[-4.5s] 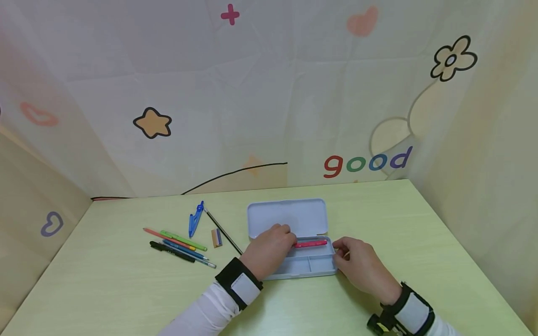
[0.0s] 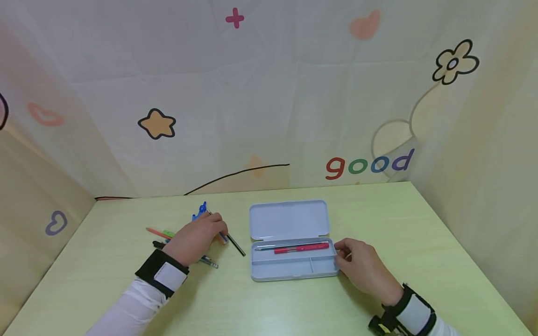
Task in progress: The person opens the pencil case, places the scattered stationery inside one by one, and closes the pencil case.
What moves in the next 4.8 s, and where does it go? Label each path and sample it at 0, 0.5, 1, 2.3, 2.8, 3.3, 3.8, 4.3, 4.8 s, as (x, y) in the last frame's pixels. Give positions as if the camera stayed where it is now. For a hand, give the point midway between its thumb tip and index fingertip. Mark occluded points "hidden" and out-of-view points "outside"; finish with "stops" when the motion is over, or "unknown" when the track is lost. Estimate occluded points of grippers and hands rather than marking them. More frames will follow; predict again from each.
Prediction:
tan and blue eraser: (222, 238) (223, 238) (226, 238) (243, 243) (257, 245) (271, 247) (285, 250) (297, 252) (307, 256)
left hand: (229, 234) (232, 235) (234, 235) (246, 241) (260, 243) (274, 244) (286, 247) (298, 247) (309, 250)

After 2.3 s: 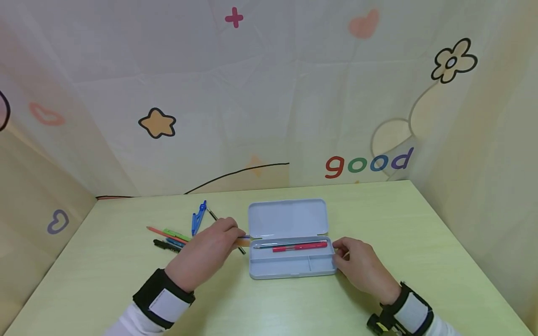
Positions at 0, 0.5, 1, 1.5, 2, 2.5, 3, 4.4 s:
tan and blue eraser: (243, 241) (257, 243) (271, 245) (285, 248) (297, 250) (306, 254) (314, 257) (321, 262)
left hand: (246, 240) (260, 242) (274, 242) (286, 245) (297, 245) (308, 248) (313, 252) (322, 257)

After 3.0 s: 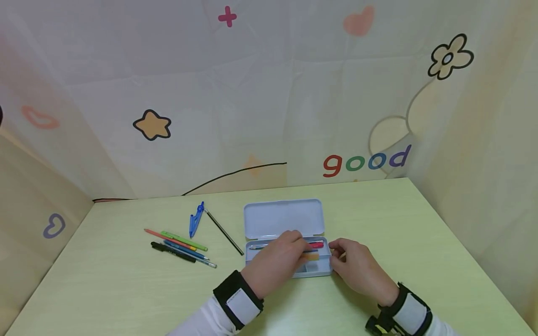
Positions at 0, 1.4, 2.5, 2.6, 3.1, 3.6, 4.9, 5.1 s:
tan and blue eraser: (312, 257) (320, 262) (322, 264) (322, 264) (322, 265) (321, 265) stops
left hand: (311, 252) (320, 257) (321, 259) (322, 259) (321, 259) (320, 258) (278, 245) (260, 241)

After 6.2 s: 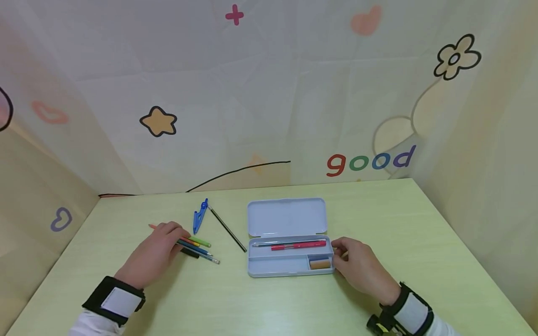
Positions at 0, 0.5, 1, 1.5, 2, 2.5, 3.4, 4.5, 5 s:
black pen: (188, 252) (188, 252) (183, 250) (183, 251) (184, 252) (187, 251) (198, 247) (219, 242) (232, 238)
left hand: (195, 238) (186, 241) (185, 243) (185, 245) (185, 246) (187, 245) (198, 244) (215, 241) (225, 238)

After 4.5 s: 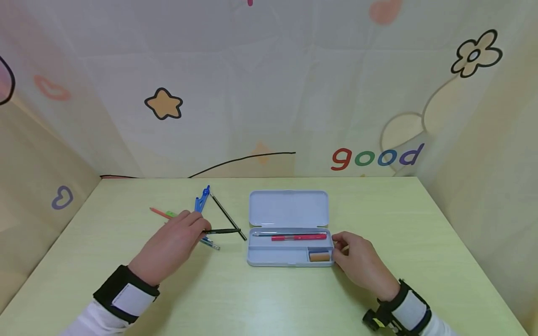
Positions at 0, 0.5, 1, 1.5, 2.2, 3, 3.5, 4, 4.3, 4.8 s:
black pen: (220, 231) (233, 228) (244, 226) (256, 225) (275, 225) (292, 227) (301, 228) (307, 231) (310, 233) (311, 235)
left hand: (215, 229) (226, 227) (236, 226) (247, 226) (261, 225) (278, 225) (286, 226) (293, 228) (295, 229) (298, 234)

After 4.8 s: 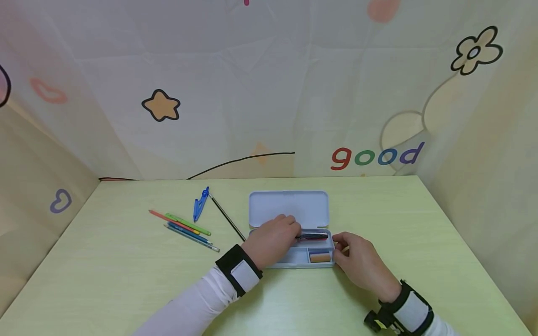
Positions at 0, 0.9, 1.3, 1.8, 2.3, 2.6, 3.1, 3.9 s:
left hand: (298, 234) (300, 236) (301, 237) (300, 238) (299, 237) (296, 236) (292, 233) (269, 229)

